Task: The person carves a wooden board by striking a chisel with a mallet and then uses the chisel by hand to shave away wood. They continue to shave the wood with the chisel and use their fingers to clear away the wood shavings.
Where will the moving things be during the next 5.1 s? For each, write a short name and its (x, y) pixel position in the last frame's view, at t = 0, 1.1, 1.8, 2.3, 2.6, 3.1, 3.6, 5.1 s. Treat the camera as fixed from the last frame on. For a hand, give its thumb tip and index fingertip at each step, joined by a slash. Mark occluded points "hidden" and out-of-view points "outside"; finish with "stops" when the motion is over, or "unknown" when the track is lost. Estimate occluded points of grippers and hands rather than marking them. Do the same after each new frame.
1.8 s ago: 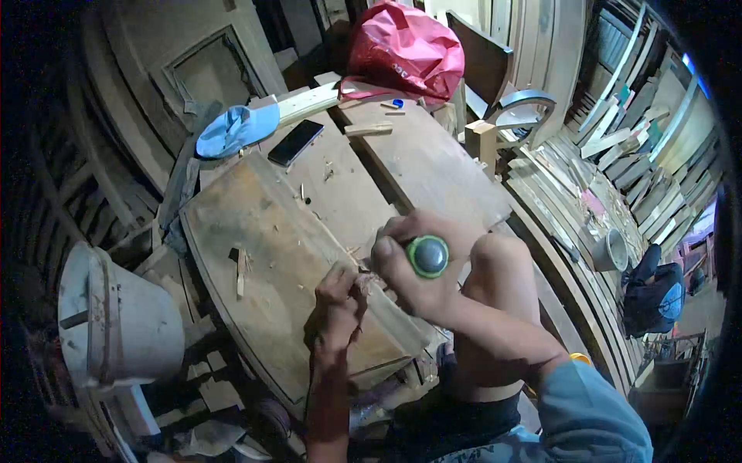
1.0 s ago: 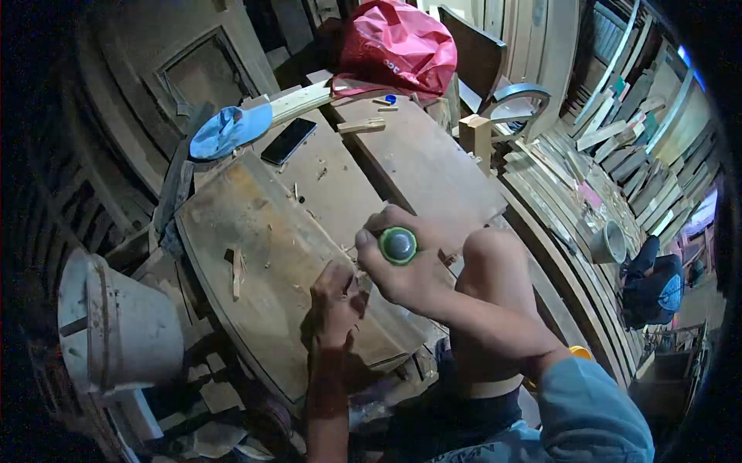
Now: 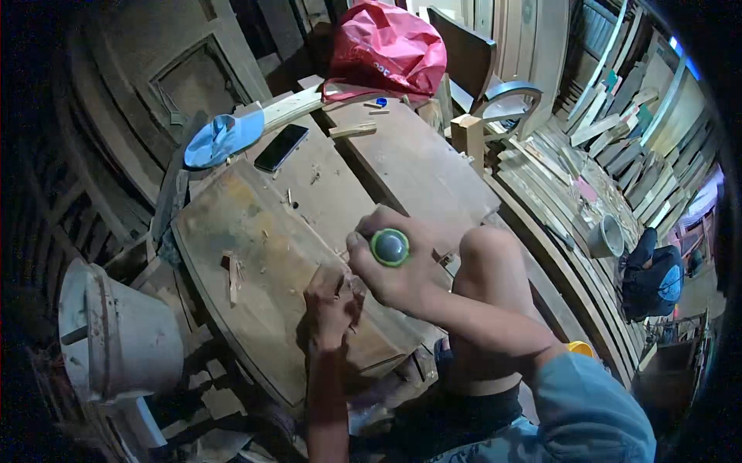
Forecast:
chisel with green handle: (388, 248) (404, 274) (382, 260) (395, 243) (397, 249) (392, 249) (394, 243) (394, 233)
right hand: (344, 239)/(360, 244) (354, 259)/(368, 264) (347, 249)/(360, 254) (347, 233)/(363, 240) (350, 240)/(365, 246) (351, 237)/(363, 243) (354, 232)/(362, 238) (350, 223)/(363, 228)

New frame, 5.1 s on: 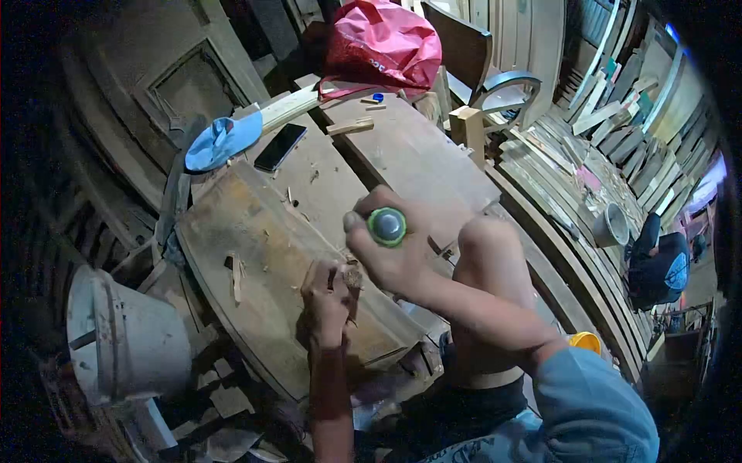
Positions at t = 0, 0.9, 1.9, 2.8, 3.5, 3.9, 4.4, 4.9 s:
chisel with green handle: (386, 227) (411, 204) (386, 242) (378, 259) (402, 211) (393, 224) (402, 222) (405, 218)
left hand: (341, 268)/(337, 271) (340, 268)/(338, 263) (347, 272)/(343, 266) (353, 275)/(347, 261) (343, 272)/(344, 263) (349, 270)/(345, 253) stops
right hand: (342, 219)/(355, 223) (371, 196)/(383, 203) (346, 236)/(361, 238) (338, 256)/(351, 257) (361, 208)/(374, 216) (355, 219)/(364, 224) (357, 217)/(371, 223) (361, 211)/(373, 219)

